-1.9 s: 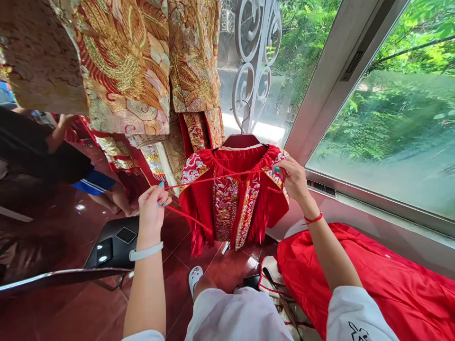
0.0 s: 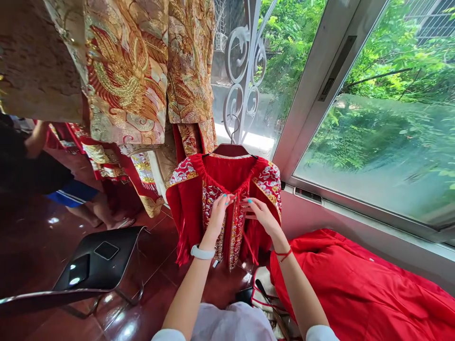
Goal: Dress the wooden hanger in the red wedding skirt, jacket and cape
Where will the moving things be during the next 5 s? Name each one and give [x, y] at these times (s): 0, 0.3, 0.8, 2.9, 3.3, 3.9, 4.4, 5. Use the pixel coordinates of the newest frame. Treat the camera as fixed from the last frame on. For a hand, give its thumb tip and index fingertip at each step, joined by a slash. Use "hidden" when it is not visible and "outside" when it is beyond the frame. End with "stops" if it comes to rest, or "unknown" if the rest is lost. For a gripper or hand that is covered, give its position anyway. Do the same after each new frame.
left hand: [228, 195]/[229, 200] [207, 226]/[204, 242] [201, 292]/[201, 303] [236, 251]/[230, 270] [232, 243]/[225, 265] [238, 183]/[231, 190] [230, 184]/[221, 193] [227, 186]/[219, 196]
right hand: [246, 200]/[243, 201] [227, 193]/[228, 199] [234, 198]/[237, 197] [220, 178]/[219, 183] [216, 175]/[223, 177] [218, 175]/[226, 179] [264, 188]/[267, 187] [282, 174]/[283, 175]

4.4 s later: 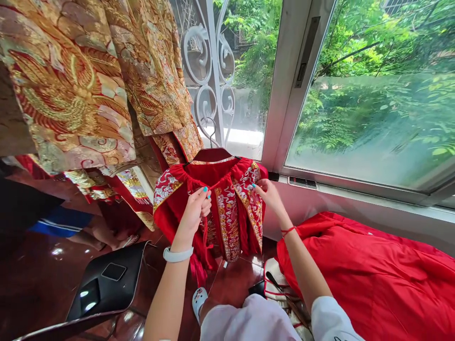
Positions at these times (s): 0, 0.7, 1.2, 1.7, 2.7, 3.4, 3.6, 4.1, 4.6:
red embroidered wedding skirt: [215, 208] [222, 215] [214, 218] [214, 216] [216, 211] [216, 211] [213, 210] stops
left hand: [214, 189]/[208, 198] [210, 192]/[206, 202] [211, 193]/[206, 203] [218, 195]/[217, 210] [209, 182]/[214, 185] [166, 177]/[146, 194] [151, 219]/[123, 247] [125, 233]/[98, 262] [141, 229]/[128, 247]
right hand: [253, 185]/[257, 183] [268, 168]/[270, 168] [209, 190]/[201, 192] [209, 194]/[201, 187] [215, 191]/[210, 195] [225, 185]/[224, 190] [228, 183]/[225, 184] [237, 171]/[235, 178] [230, 162]/[233, 169]

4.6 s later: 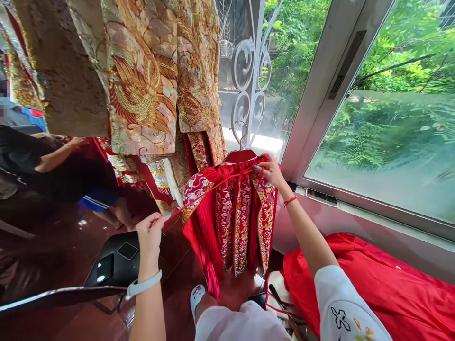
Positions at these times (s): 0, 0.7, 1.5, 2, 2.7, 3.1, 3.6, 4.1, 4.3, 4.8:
left hand: [167, 215]/[155, 229] [229, 181]/[228, 180] [224, 180]/[216, 189] [218, 173]/[207, 186] [231, 178]/[235, 171] [235, 178]/[240, 174] [222, 178]/[226, 179] [229, 180]/[225, 183] [228, 185]/[225, 184] [221, 186]/[221, 187]
right hand: [253, 166]/[254, 173] [256, 169]/[253, 176] [253, 189]/[246, 186] [263, 181]/[256, 183] [235, 171]/[235, 175] [236, 175]/[234, 179] [254, 170]/[247, 175] [251, 167]/[250, 176] [253, 173]/[258, 178] [262, 180]/[262, 182]

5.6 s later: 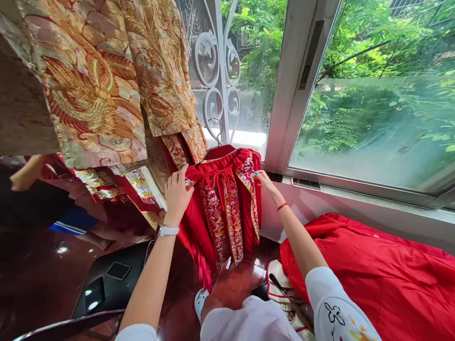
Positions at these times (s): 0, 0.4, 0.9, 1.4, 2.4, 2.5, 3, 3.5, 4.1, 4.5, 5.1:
left hand: [191, 185]/[187, 166] [185, 183]/[187, 167] [190, 180]/[188, 163] [178, 172]/[185, 166] unknown
right hand: [255, 172]/[254, 174] [268, 170]/[269, 174] [262, 164]/[263, 160] [268, 163]/[258, 153] [242, 156]/[249, 158] [245, 155]/[248, 156] [273, 167]/[265, 159] [272, 169]/[266, 164] [274, 174]/[266, 156] [273, 173]/[261, 160] [251, 149]/[249, 153]

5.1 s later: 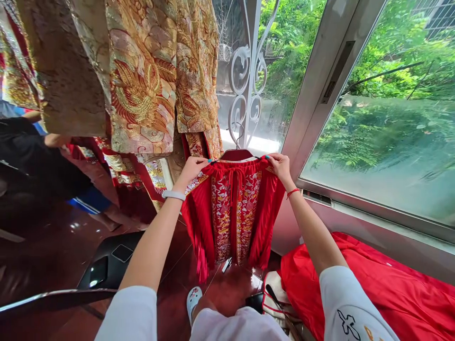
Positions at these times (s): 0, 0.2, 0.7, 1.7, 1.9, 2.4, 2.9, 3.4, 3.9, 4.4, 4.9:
left hand: [212, 161]/[212, 164] [209, 160]/[211, 160] [201, 173]/[198, 168] [205, 209]/[205, 208] [207, 211]/[206, 209] [188, 169]/[189, 170] unknown
right hand: [266, 156]/[264, 160] [268, 154]/[266, 159] [268, 168]/[266, 162] [260, 199]/[262, 197] [260, 202]/[261, 200] [279, 164]/[278, 159] [269, 160]/[269, 167] [276, 171]/[274, 170] [267, 177]/[269, 163] [272, 174]/[265, 167] [271, 179]/[271, 164]

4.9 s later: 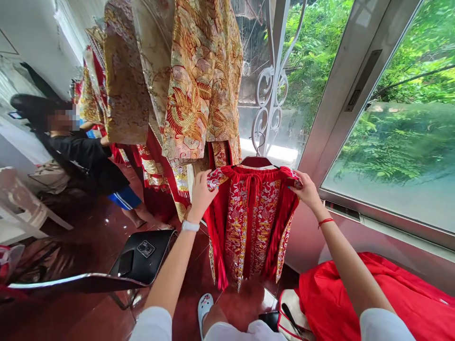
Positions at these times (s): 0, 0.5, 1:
left hand: [215, 188]/[214, 173] [205, 183]/[216, 169] [221, 177]/[220, 166]

